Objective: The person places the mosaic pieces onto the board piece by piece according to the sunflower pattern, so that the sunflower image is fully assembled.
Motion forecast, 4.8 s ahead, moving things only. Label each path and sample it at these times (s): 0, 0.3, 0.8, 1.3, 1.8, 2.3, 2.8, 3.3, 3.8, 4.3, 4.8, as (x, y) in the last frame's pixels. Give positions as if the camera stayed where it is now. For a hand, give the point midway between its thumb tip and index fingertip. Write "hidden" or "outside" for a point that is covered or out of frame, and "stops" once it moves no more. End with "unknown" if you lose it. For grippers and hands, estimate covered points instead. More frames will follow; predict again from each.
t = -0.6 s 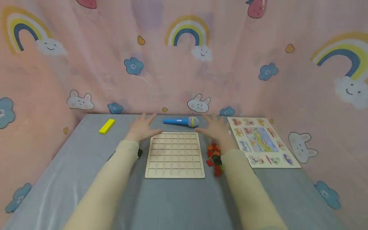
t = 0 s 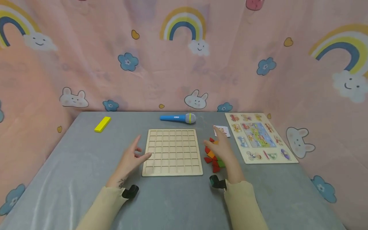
orange square tile: hidden (221, 142) (221, 142) (221, 142) (222, 142) (186, 134) (173, 138) stops
red triangle tile: (212, 140) (212, 140) (212, 140) (212, 140) (212, 140) (212, 140) (212, 140) (212, 140) (199, 135) (186, 130) (166, 137)
left hand: (152, 144) (150, 152) (152, 159) (152, 162) (154, 164) stops
right hand: (214, 133) (228, 139) (231, 147) (228, 140) (228, 143) (193, 132) (179, 136) (185, 133) (218, 136) (193, 132) (172, 136)

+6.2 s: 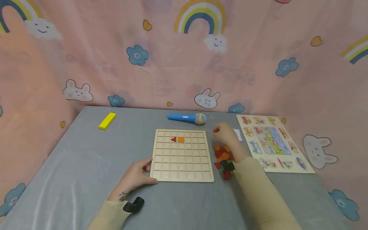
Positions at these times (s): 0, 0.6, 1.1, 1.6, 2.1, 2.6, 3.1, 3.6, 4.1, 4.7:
red triangle tile: (234, 154) (234, 154) (213, 140) (189, 138) stops
orange round tile: (217, 148) (217, 148) (217, 148) (217, 148) (217, 148) (217, 148) (217, 148) (213, 145) (182, 145) (181, 145)
right hand: (218, 133) (240, 155) (219, 141) (194, 138) (192, 139) (221, 138) (228, 146) (217, 145) (189, 143) (191, 143)

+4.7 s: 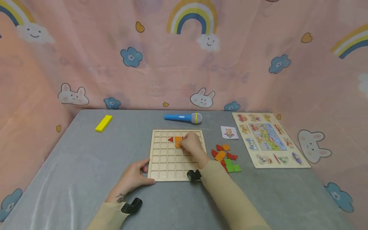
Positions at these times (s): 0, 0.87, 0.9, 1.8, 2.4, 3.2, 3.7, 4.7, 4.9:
orange square tile: (226, 148) (225, 148) (225, 148) (172, 145) stops
orange square tile: (221, 155) (221, 155) (221, 155) (221, 155) (221, 155) (221, 154) (219, 149) (185, 145) (185, 145)
right hand: (188, 143) (231, 149) (231, 149) (178, 142) (181, 141) (228, 154) (225, 149) (191, 143) (193, 143)

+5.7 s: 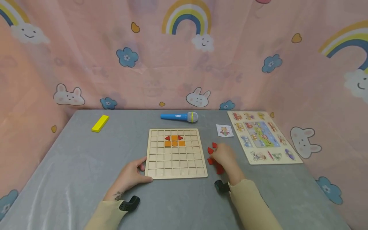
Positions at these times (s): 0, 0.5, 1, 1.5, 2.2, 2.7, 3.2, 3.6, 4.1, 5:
orange square tile: (198, 152) (187, 149) (177, 150) stops
red triangle tile: (230, 155) (230, 155) (230, 155) (230, 155) (230, 154) (223, 148) (185, 148) (183, 149) stops
right hand: (218, 156) (193, 146) (183, 147) (183, 148) (237, 156) (229, 150) (191, 147) (188, 148) (196, 139) (225, 159)

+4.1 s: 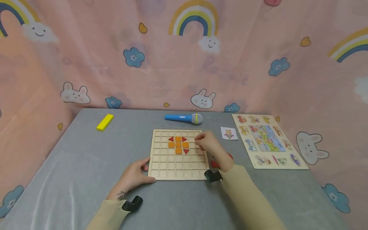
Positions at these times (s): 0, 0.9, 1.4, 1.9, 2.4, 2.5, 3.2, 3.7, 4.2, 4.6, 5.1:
red triangle tile: hidden (222, 163) (206, 150) (172, 148) (171, 150) stops
green square tile: (237, 168) (237, 168) (237, 168) (237, 168) (237, 168) (237, 168) (237, 168) (237, 168) (218, 158) (203, 150) (180, 157)
right hand: (200, 141) (229, 162) (212, 152) (178, 147) (177, 150) (177, 150) (178, 143) (231, 152) (242, 166) (210, 148) (187, 154)

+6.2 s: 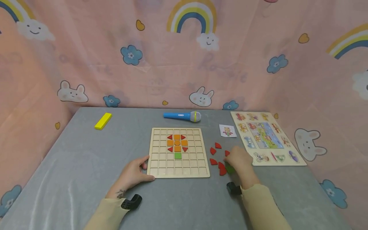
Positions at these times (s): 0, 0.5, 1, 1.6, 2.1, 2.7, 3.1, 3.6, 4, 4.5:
green square tile: (227, 160) (199, 155) (179, 162) stops
green square tile: (230, 169) (230, 169) (230, 169) (230, 169) (230, 169) (185, 168) (178, 171) stops
red quarter-circle tile: (218, 146) (218, 146) (218, 146) (218, 146) (218, 146) (218, 146) (218, 146) (218, 146) (217, 145) (202, 142)
right hand: (233, 160) (204, 152) (185, 160) (223, 156) (235, 169) (191, 165) (186, 168) (199, 153) (223, 147) (207, 143)

